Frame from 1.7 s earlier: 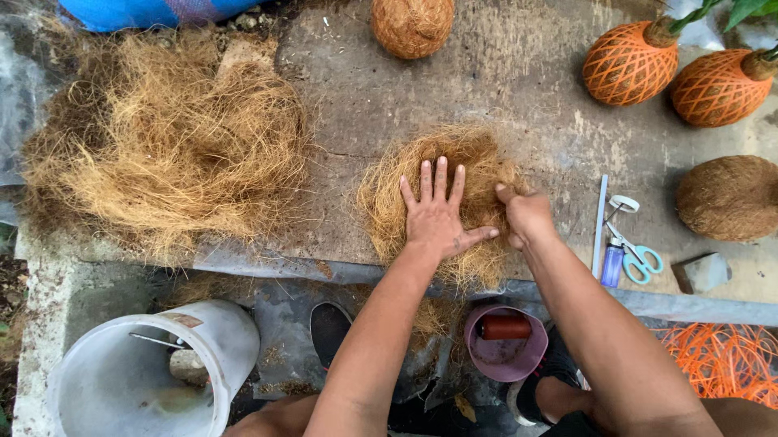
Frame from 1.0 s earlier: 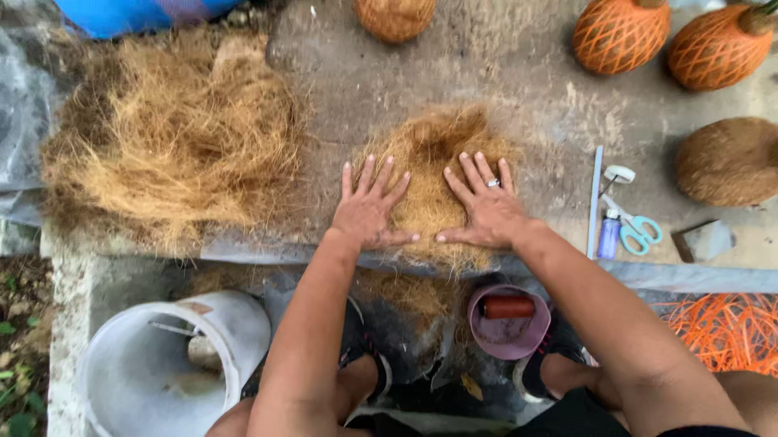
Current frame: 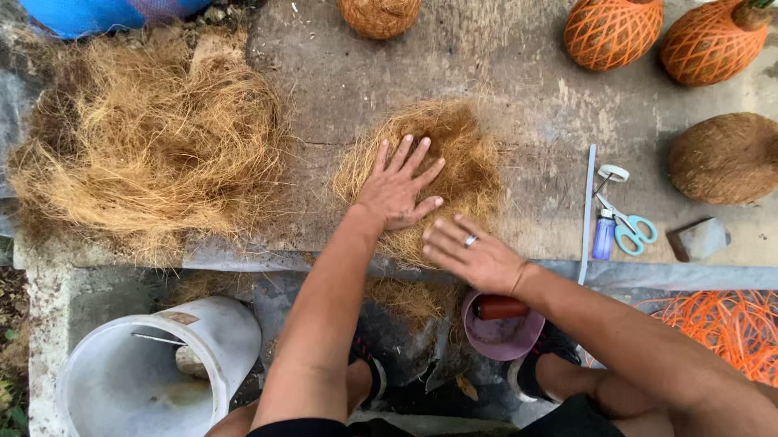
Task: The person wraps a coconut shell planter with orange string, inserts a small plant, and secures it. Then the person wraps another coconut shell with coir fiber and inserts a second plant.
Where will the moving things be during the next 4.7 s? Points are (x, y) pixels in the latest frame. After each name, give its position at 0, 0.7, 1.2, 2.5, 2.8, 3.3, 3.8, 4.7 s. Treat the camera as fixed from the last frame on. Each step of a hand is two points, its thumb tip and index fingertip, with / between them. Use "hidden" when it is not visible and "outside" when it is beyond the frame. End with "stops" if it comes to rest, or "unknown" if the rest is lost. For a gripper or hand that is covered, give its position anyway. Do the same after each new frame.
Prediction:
flattened pad of coir fiber: (428, 180) (426, 189) (430, 192) (446, 191) (454, 189) (456, 191) (451, 223) (450, 231)
leafy plant in brown coconut planter: (727, 158) (727, 158) (727, 158) (755, 159) (749, 155) (643, 141) (439, 202) (440, 195)
left hand: (440, 198)/(442, 159) (432, 227)/(430, 166) (386, 178)/(345, 140) (396, 199)/(358, 174) (406, 197)/(363, 173) (407, 192)/(382, 170) (404, 196)/(394, 194) (397, 198)/(390, 191)
right hand: (463, 260)/(426, 246) (454, 277)/(421, 262) (487, 181)/(526, 162) (766, 153)/outside (776, 131)/outside (673, 129)/(661, 110) (430, 205)/(453, 141) (440, 209)/(477, 140)

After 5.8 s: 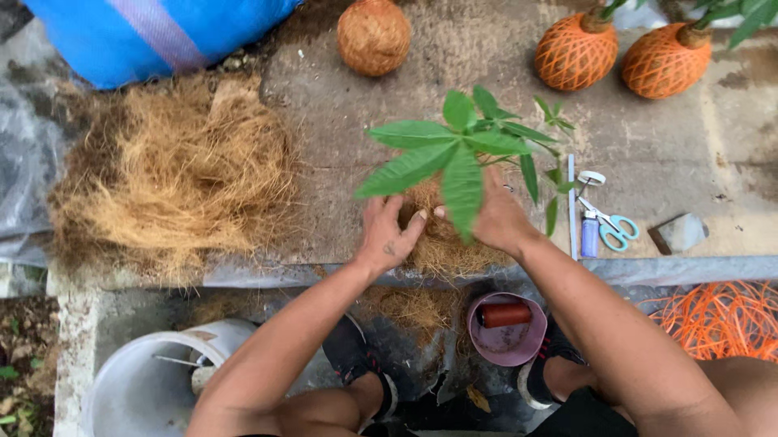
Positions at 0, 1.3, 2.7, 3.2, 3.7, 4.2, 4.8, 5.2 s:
flattened pad of coir fiber: (447, 237) (474, 234) (465, 223) (457, 227) (458, 225) (450, 223) (439, 220) (429, 230)
leafy plant in brown coconut planter: (440, 204) (465, 193) (449, 194) (443, 197) (431, 193) (420, 188) (411, 182) (422, 187)
left hand: (425, 220)/(406, 184) (476, 196)/(423, 165) (449, 172)/(411, 148) (449, 186)/(406, 155) (437, 173)/(430, 156) (412, 161)/(412, 152) (419, 158)/(402, 143) (435, 175)/(383, 145)
right hand: (436, 214)/(458, 158) (525, 194)/(516, 198) (484, 178)/(487, 177) (476, 184)/(485, 174) (472, 185)/(485, 180) (470, 187)/(481, 182) (456, 193)/(471, 178) (457, 176)/(450, 183)

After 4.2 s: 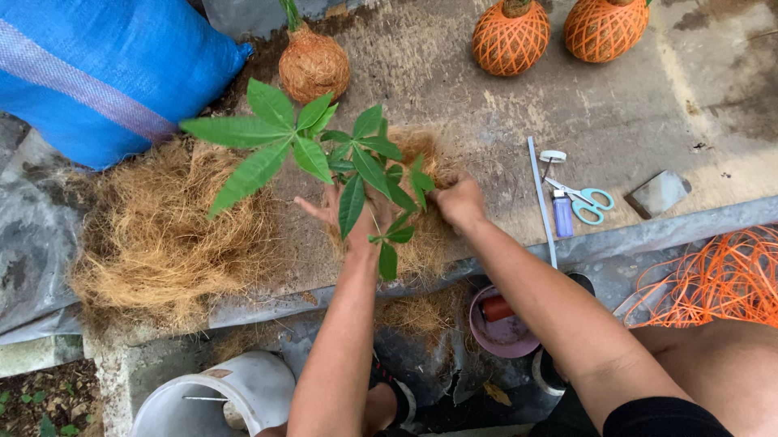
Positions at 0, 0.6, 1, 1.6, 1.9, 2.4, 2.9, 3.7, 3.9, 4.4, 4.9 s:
flattened pad of coir fiber: (419, 231) (409, 229) (403, 240) (387, 244) (376, 243) (378, 240) (409, 172) (387, 298) (415, 304) (526, 202) (519, 257)
leafy plant in brown coconut planter: (379, 204) (369, 200) (378, 204) (366, 195) (362, 204) (363, 202) (376, 165) (366, 249) (404, 260) (463, 214) (479, 187)
left hand: (366, 181)/(365, 172) (370, 177)/(353, 167) (386, 191)/(335, 172) (383, 190)/(339, 165) (293, 189)/(274, 187) (326, 178)/(318, 179) (320, 182)/(334, 171) (315, 278)/(408, 199) (313, 261)/(413, 191) (402, 237)/(384, 195) (305, 314)/(370, 266)
right hand: (428, 192)/(442, 185) (417, 201)/(432, 182) (418, 184)/(415, 191) (389, 185)/(393, 163) (375, 184)/(397, 169) (373, 187)/(389, 164) (393, 142)/(412, 105) (410, 347)/(413, 205) (437, 358)/(456, 177) (525, 173)/(500, 139) (489, 206)/(457, 182)

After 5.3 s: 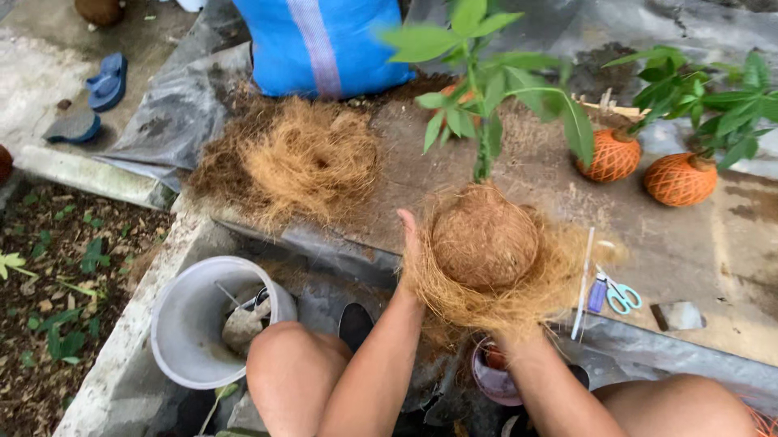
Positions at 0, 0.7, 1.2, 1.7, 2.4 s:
flattened pad of coir fiber: (511, 291) (485, 301) (472, 294) (481, 271) (462, 299)
leafy plant in brown coconut planter: (484, 240) (462, 250) (466, 266) (469, 244) (472, 261)
left hand: (394, 206)/(455, 202) (420, 225)/(457, 223) (442, 242)/(476, 240) (447, 217)/(469, 223) (490, 212)/(482, 224)
right hand: (506, 244)/(483, 238) (536, 257)/(535, 237) (511, 237)/(513, 219) (546, 221)/(506, 215) (524, 249)/(483, 237)

